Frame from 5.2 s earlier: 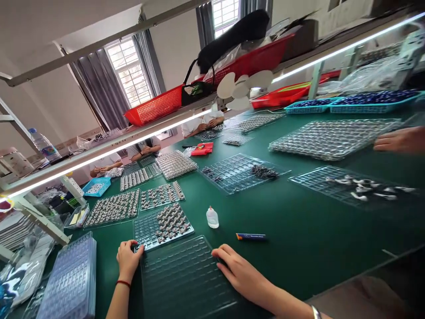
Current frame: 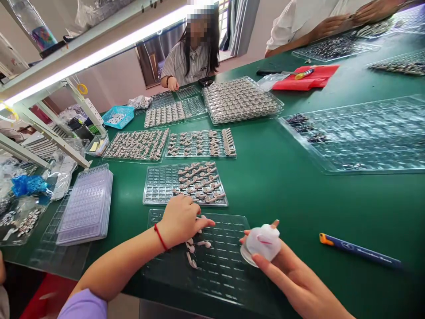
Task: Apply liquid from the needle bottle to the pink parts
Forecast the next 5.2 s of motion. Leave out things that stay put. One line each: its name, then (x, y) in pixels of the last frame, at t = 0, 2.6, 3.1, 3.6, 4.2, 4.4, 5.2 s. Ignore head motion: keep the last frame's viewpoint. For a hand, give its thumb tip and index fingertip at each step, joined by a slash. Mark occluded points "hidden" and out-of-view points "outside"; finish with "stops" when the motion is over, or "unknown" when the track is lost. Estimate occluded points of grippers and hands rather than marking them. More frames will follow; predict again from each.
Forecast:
translucent needle bottle: (262, 245) hidden hidden outside outside outside outside
pink earbud shell: hidden (198, 301) (197, 301) outside outside outside outside
left hand: (214, 226)/(198, 220) (191, 306)/(197, 301) (192, 306)/(198, 300) outside outside outside outside

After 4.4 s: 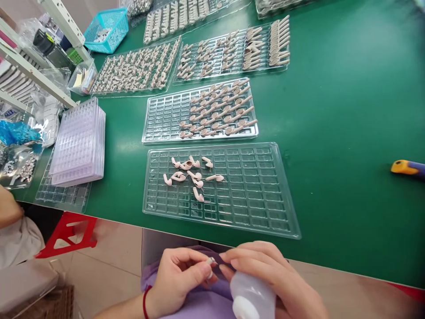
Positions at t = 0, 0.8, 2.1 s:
translucent needle bottle: (252, 297) outside (226, 276)
pink earbud shell: (210, 265) (224, 292) (205, 251)
left hand: (212, 266)/(214, 269) (227, 294)/(236, 305) (210, 247)/(208, 256)
right hand: (232, 270)/(230, 266) (243, 292)/(241, 302) (233, 255)/(220, 256)

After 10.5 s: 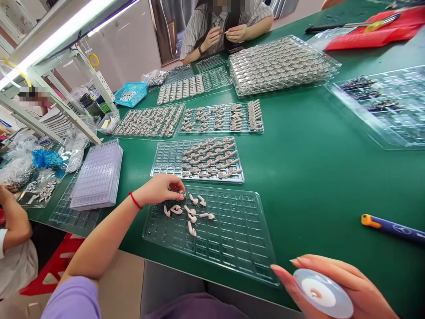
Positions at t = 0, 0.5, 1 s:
translucent needle bottle: hidden (319, 290) (244, 316)
pink earbud shell: (181, 194) (168, 192) (203, 263)
left hand: (182, 199)/(182, 196) (171, 195)/(170, 194) (213, 277)/(205, 260)

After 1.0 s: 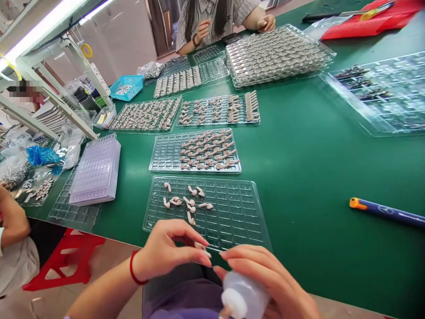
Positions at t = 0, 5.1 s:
translucent needle bottle: (242, 296) (264, 297)
pink earbud shell: (203, 250) (197, 270)
left hand: (213, 262)/(204, 247) (194, 275)/(201, 267)
right hand: (233, 277)/(234, 268) (249, 297)/(246, 266)

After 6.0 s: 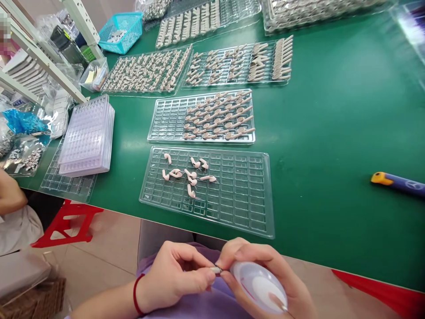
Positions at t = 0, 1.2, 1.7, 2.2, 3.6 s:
translucent needle bottle: (259, 288) (213, 266) (214, 265) (231, 285) (301, 296)
pink earbud shell: (216, 270) (197, 242) (197, 240) (198, 246) (204, 246)
left hand: (222, 277)/(220, 281) (201, 238)/(197, 245) (201, 236)/(200, 244) (199, 252)/(201, 248) (199, 253)/(206, 251)
right hand: (229, 270)/(237, 264) (221, 251)/(211, 251) (219, 249)/(210, 249) (222, 259)/(222, 259) (247, 265)/(261, 260)

